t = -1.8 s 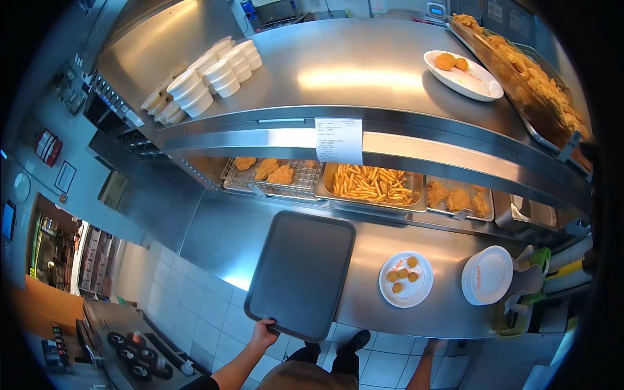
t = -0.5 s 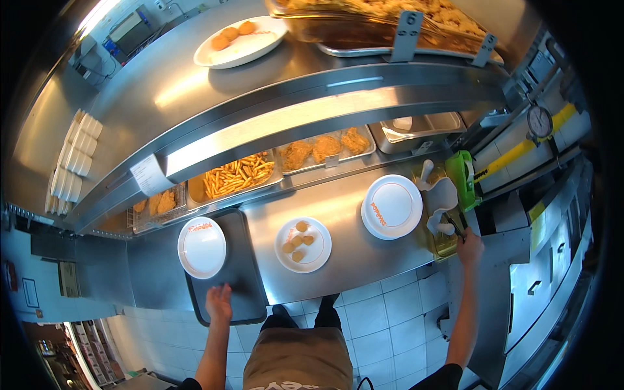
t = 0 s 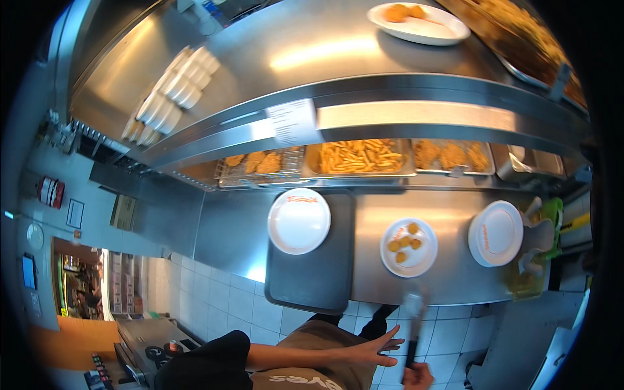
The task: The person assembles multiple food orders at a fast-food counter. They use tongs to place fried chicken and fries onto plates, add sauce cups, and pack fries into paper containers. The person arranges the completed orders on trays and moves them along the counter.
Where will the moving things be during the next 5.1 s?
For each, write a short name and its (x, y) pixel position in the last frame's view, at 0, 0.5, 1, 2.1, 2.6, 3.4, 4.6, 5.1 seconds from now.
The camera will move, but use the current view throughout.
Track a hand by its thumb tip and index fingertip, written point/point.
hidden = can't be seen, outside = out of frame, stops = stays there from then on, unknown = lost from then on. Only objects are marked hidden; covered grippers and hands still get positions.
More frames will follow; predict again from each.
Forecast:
metal tongs with black handles: (412, 331) (232, 174) (222, 161) (275, 144) (248, 163) (296, 208) (449, 191) (301, 242)
fried chicken piece: hidden hidden hidden hidden hidden hidden (459, 155) (308, 218)
left hand: (392, 354)/(398, 326) (223, 189)/(220, 183) (221, 173)/(212, 162) (280, 148)/(269, 151) (258, 154)/(256, 161) (277, 232)/(280, 216) (453, 203)/(444, 197) (310, 253)/(301, 250)
right hand: (406, 368)/(409, 368) (378, 294)/(379, 295) (380, 290)/(381, 288) (378, 293)/(378, 292) (323, 240)/(337, 231) (363, 298)/(366, 295) (557, 201)/(557, 194) (533, 146)/(535, 141)

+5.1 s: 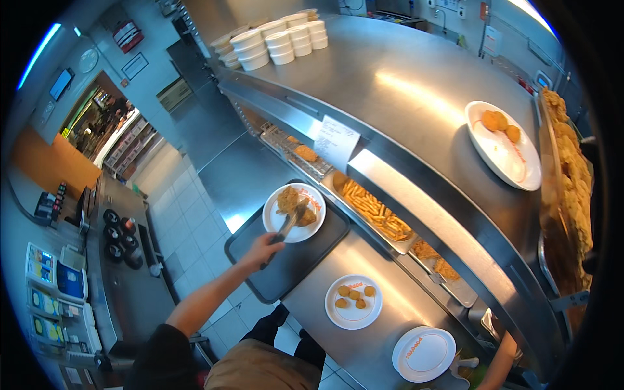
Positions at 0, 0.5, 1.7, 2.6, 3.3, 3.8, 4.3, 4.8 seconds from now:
metal tongs with black handles: (286, 229) (290, 242) (215, 188) (209, 188) (215, 210) (212, 209) (213, 188) (241, 165)
white gravy cup: hidden hidden (247, 39) (236, 77) (338, 227) stops
paper order receipt: (335, 143) (335, 143) (335, 143) (335, 143) (335, 143) (335, 143) (338, 152) (242, 190)
left hand: (284, 243)/(281, 234) (281, 265)/(277, 249) (208, 204)/(213, 193) (200, 202)/(206, 191) (205, 227)/(211, 212) (202, 227)/(208, 211) (200, 215)/(216, 197) (238, 191)/(248, 180)
right hand: (520, 318)/(524, 316) outside (248, 49)/(266, 20) (228, 95)/(261, 47) (330, 238)/(352, 218) (332, 229)/(362, 218) (360, 176)/(384, 178) (276, 210)/(295, 204)

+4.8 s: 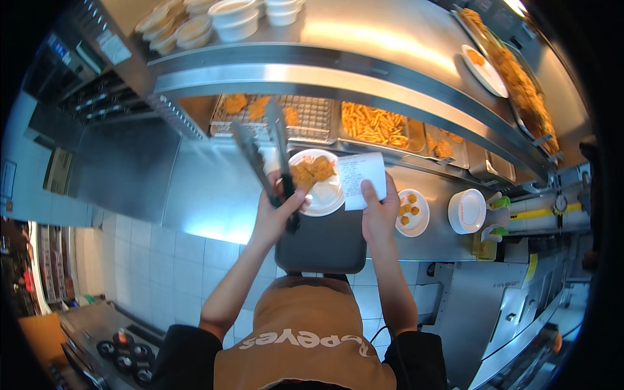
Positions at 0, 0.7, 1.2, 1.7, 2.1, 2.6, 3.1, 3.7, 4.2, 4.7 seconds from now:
dark serving tray: (320, 219) (320, 219) (320, 219) (320, 219) (320, 219) (320, 219) (320, 219) (350, 223) (265, 248) (265, 248)
white Popeyes plate: (316, 182) (316, 182) (316, 182) (316, 182) (316, 182) (316, 182) (316, 182) (346, 188) (209, 206) (209, 206)
metal tongs with black handles: (272, 166) (265, 193) (259, 179) (384, 241) (495, 267) (489, 255) (478, 242) hidden hidden hidden
fried chicken piece: (302, 176) (302, 176) (302, 176) (302, 176) (302, 176) (302, 176) (302, 176) (331, 185) (173, 215) (173, 215)
fried chicken piece: (322, 169) (322, 169) (322, 169) (322, 169) (322, 169) (322, 169) (322, 169) (355, 174) (214, 196) (214, 196)
white wrapped rice portion: (325, 191) (325, 191) (325, 191) (325, 191) (325, 191) (325, 191) (325, 191) (351, 198) (197, 272) (197, 272)
white gravy cup: (357, 167) (357, 167) (357, 167) (357, 167) (357, 167) (357, 167) (357, 167) (381, 173) (308, 176) (308, 176)
paper order receipt: (363, 180) (283, 220) (284, 203) (284, 203) (284, 203) (284, 203) (284, 203) (276, 200) (238, 192) hidden
left hand: (300, 193)/(293, 176) (271, 216)/(262, 206) (272, 197)/(259, 193) (377, 283)/(376, 253) (375, 251)/(372, 247) (400, 239)/(397, 234) (390, 237)/(387, 233) (310, 235)/(295, 220) (248, 208)/(244, 206) unknown
right hand: (365, 182)/(370, 166) (296, 232)/(296, 229) (307, 230)/(310, 226) (371, 274)/(389, 256) (483, 280)/(494, 280) (483, 270)/(488, 270) (478, 255)/(488, 252) (372, 245)/(372, 229) (319, 228)/(323, 206) (317, 219)/(315, 197)

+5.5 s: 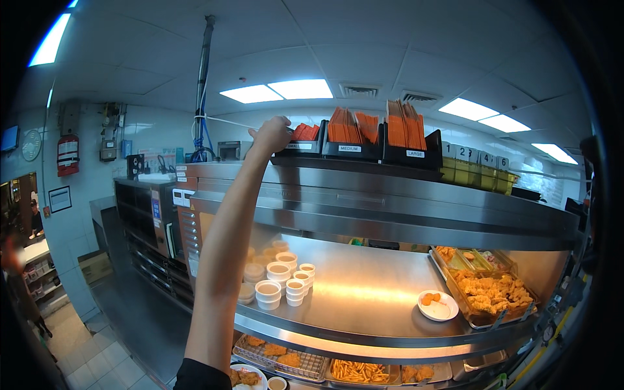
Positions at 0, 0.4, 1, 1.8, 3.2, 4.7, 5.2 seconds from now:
bundle of orange paper fry bags: hidden hidden (290, 126) (297, 128) outside hidden hidden
loose orange paper fry bags: hidden hidden hidden hidden outside (265, 190) (289, 117)
left hand: (287, 131)/(288, 130) (285, 131)/(286, 131) (285, 115)/(282, 116) (293, 119)/(292, 116) outside (257, 208)/(223, 186) (287, 112)/(286, 93)

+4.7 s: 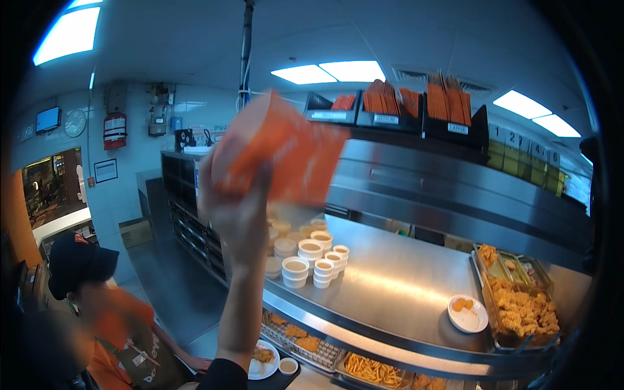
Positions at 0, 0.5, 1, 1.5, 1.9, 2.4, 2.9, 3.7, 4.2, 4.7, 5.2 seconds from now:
bundle of orange paper fry bags: hidden hidden outside outside outside outside outside (317, 388) (277, 333) (310, 57) (326, 92)
loose orange paper fry bags: (283, 151) (328, 88) hidden hidden hidden hidden hidden hidden hidden hidden hidden
left hand: (273, 169)/(240, 145) (326, 83)/(325, 64) (403, 378)/(405, 333) outside outside outside outside (309, 375)/(320, 377) (257, 329)/(266, 319) (299, 54)/(293, 52) (312, 92)/(311, 85)
right hand: outside outside outside/(432, 373) outside outside outside outside outside outside outside outside

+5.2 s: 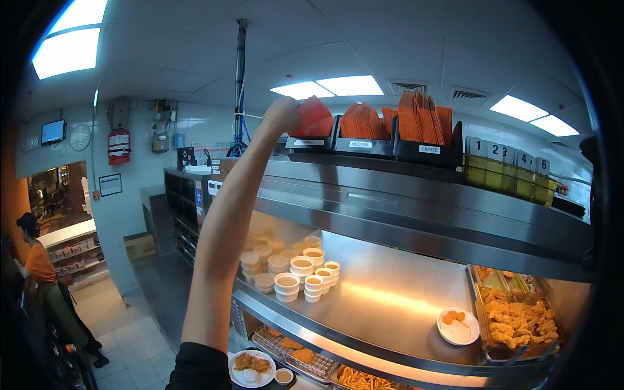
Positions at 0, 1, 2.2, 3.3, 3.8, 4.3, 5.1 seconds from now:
bundle of orange paper fry bags: (311, 118) (323, 121) (323, 124) hidden hidden hidden hidden
left hand: (298, 118)/(297, 111) (306, 130)/(305, 119) (317, 120)/(310, 117) outside outside outside unknown

